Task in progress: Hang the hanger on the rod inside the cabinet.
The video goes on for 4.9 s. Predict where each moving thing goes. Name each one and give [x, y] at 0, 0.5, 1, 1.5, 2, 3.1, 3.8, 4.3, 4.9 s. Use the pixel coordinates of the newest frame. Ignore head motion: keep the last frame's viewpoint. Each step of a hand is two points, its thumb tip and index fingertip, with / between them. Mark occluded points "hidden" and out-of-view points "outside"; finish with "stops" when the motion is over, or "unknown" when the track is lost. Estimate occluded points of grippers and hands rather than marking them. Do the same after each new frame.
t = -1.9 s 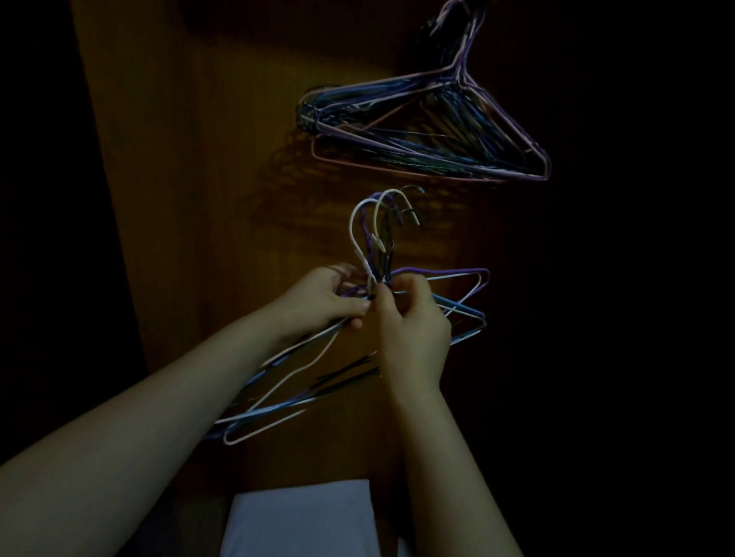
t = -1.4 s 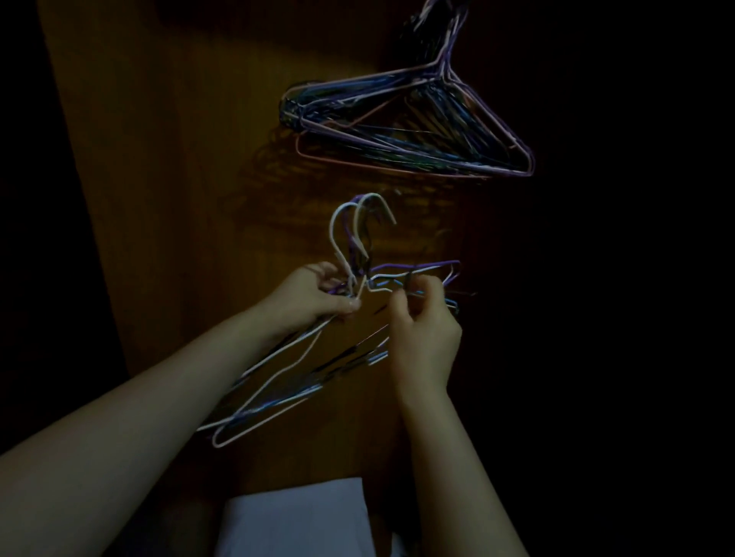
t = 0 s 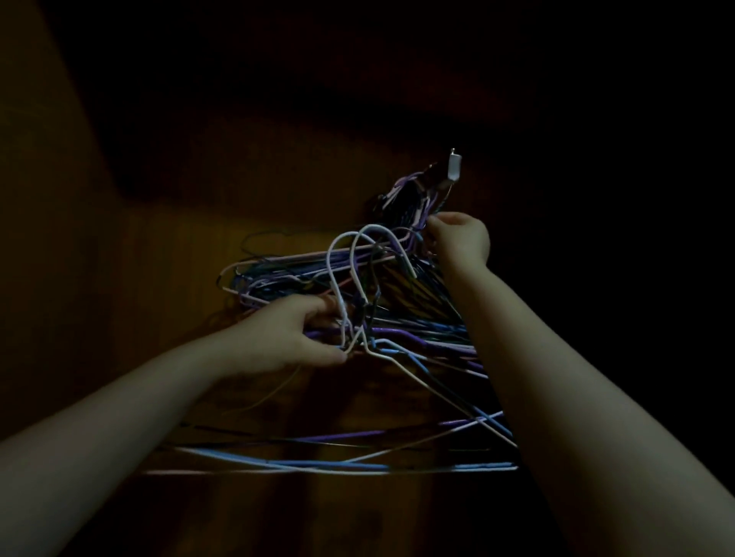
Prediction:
thin dark wire hanger: [408, 276] [392, 284] hidden hidden hidden hidden hidden hidden hidden
pale pink wire hanger: [345, 413] [319, 492] outside outside outside [420, 383] [417, 309] [414, 318] [414, 318]
blue wire hanger: [356, 411] [331, 480] outside outside outside [339, 491] [355, 404] [347, 501] outside
white wire hanger: [345, 402] [313, 484] outside outside outside [315, 482] [336, 395] [306, 515] outside
purple wire hanger: [348, 385] [321, 460] outside outside outside [334, 468] [350, 382] [325, 491] outside
right hand: [426, 216]/[425, 218] [417, 234]/[416, 231] [339, 492]/[346, 489] outside outside [457, 314]/[455, 329] [410, 243]/[414, 258] [460, 361]/[455, 361] outside

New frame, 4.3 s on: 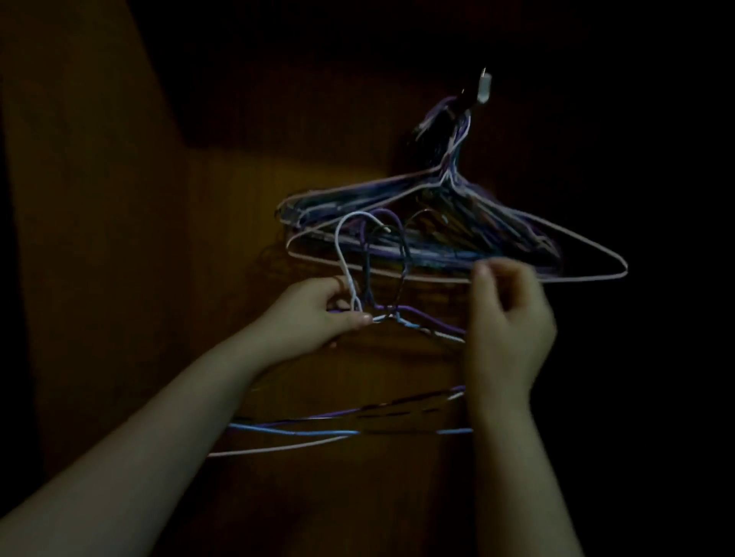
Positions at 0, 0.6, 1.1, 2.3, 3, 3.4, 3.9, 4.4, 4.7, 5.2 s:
blue wire hanger: [385, 379] [382, 547] [477, 481] [435, 235] [432, 244] stops
white wire hanger: [354, 379] [338, 551] [294, 513] [373, 290] [351, 388] [348, 501] [352, 539] outside [388, 546] [481, 484]
thin dark green wire hanger: hidden hidden [289, 517] [387, 277] [354, 377] [342, 501] [332, 522] [330, 469] [333, 480] [310, 493]
purple wire hanger: [367, 364] [345, 540] [295, 508] [390, 272] [358, 371] [346, 493] [340, 513] [334, 461] [338, 475] [322, 495]
left hand: [370, 314]/[364, 305] [362, 473]/[358, 453] [298, 449]/[305, 434] [388, 219]/[392, 210] [366, 321]/[360, 309] [331, 452]/[359, 411] [339, 458]/[352, 439] [331, 420]/[336, 395] [334, 427]/[345, 407] [317, 434]/[331, 435]
right hand: [479, 261]/[475, 262] [381, 453]/[388, 460] [456, 431]/[454, 424] [443, 165]/[443, 178] [386, 306]/[391, 302] [331, 423]/[361, 415] [346, 453]/[368, 470] [360, 456]/[382, 473] [387, 464]/[402, 475] [500, 425]/[492, 421]

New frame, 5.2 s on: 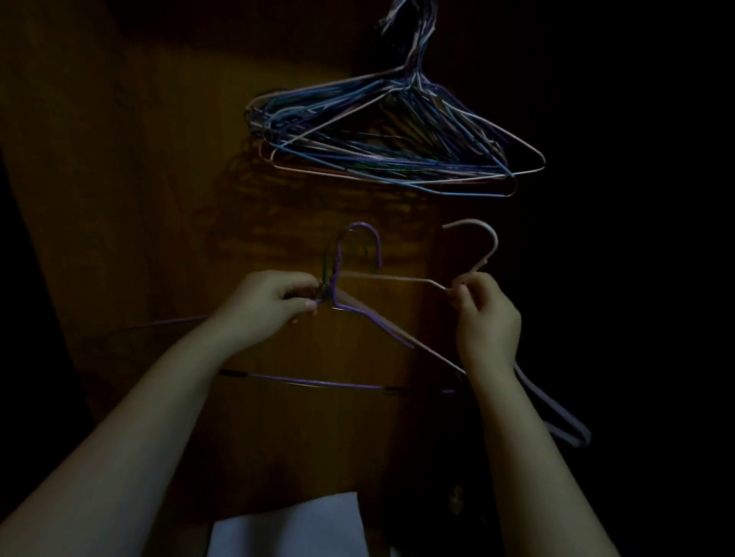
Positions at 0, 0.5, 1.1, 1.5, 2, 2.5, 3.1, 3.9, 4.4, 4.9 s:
white wire hanger: [442, 333] [418, 193] [415, 106] [402, 119] [419, 135] [407, 133] stops
thin dark green wire hanger: [316, 342] [365, 228] [366, 166] [362, 158] [364, 177] [359, 292] [357, 395] [423, 313] [447, 212] [427, 102]
purple wire hanger: [325, 342] [377, 225] [379, 161] [374, 151] [377, 171] [361, 283] [353, 393] [301, 360] [373, 218] [379, 166]
left hand: [316, 302]/[328, 299] [371, 175]/[383, 174] [374, 100]/[380, 102] [368, 93]/[377, 93] [370, 114]/[374, 115] [351, 241]/[355, 228] [332, 345]/[352, 332] [300, 311]/[319, 297] [372, 150]/[393, 137] [378, 100]/[397, 95]
right hand: [458, 284]/[451, 283] [455, 122]/[446, 140] [437, 36]/[433, 54] [421, 44]/[423, 60] [424, 56]/[425, 64] [360, 230]/[374, 229] [340, 334]/[360, 330] [416, 263]/[413, 264] [471, 134]/[461, 138] [461, 16]/[454, 21]

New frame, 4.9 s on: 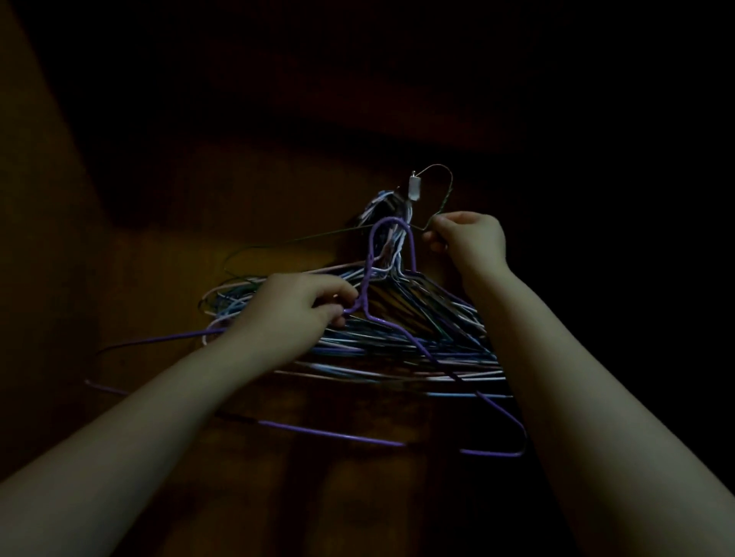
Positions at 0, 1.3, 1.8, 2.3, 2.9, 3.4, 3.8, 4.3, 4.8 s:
thin dark green wire hanger: [408, 287] [375, 322] [375, 322] [375, 322] hidden hidden hidden hidden hidden
purple wire hanger: [339, 377] outside outside outside [436, 347] [400, 291] [386, 314] [380, 316] [380, 316]
left hand: [339, 301]/[361, 295] [266, 478]/[292, 470] outside outside/[323, 552] [383, 261]/[379, 262] [357, 223]/[350, 224] [334, 259]/[329, 259] [330, 272]/[327, 256] [479, 388]/[478, 352]
right hand: [434, 217]/[425, 222] [271, 492]/[300, 469] outside outside [461, 247]/[460, 272] [414, 210]/[415, 232] [395, 238]/[404, 258] [404, 268]/[419, 245] [568, 393]/[569, 343]

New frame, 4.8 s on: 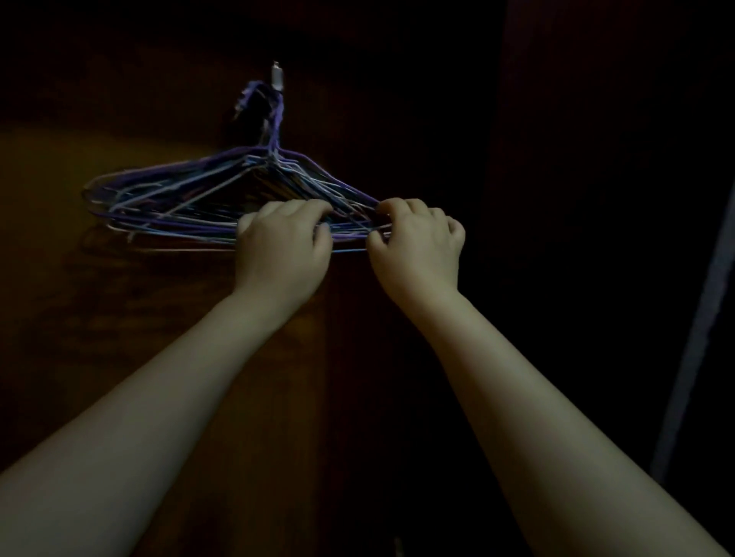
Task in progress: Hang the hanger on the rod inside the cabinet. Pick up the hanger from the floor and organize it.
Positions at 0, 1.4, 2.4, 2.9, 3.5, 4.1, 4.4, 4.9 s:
left hand: [323, 220]/[326, 202] outside outside outside outside outside outside outside
right hand: [375, 219]/[382, 193] outside outside outside outside outside outside outside

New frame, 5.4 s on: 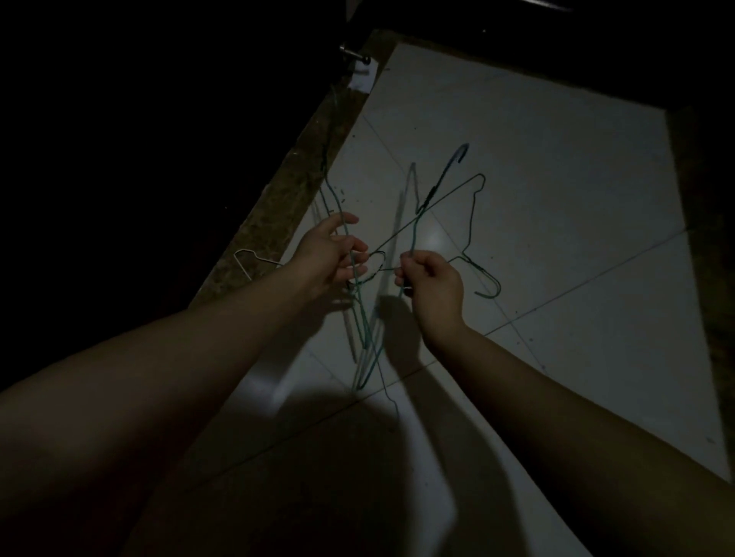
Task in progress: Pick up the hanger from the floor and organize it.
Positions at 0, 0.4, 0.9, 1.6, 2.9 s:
green wire hanger: [400, 270] [410, 252] [398, 261] [442, 251] [383, 254]
green wire hanger: [348, 258] [388, 252] [396, 265] [442, 253] [380, 257]
dark notched wire hanger: [442, 234] [442, 234] [442, 234] [440, 231] [396, 248]
left hand: [348, 241]/[358, 222] [395, 255]/[405, 243] [398, 263]/[411, 246] [413, 277]/[425, 270] [378, 272]/[390, 256]
right hand: [405, 260]/[399, 263] [407, 228]/[399, 229] [395, 235]/[388, 233] [478, 286]/[475, 291] [437, 149]/[465, 146]

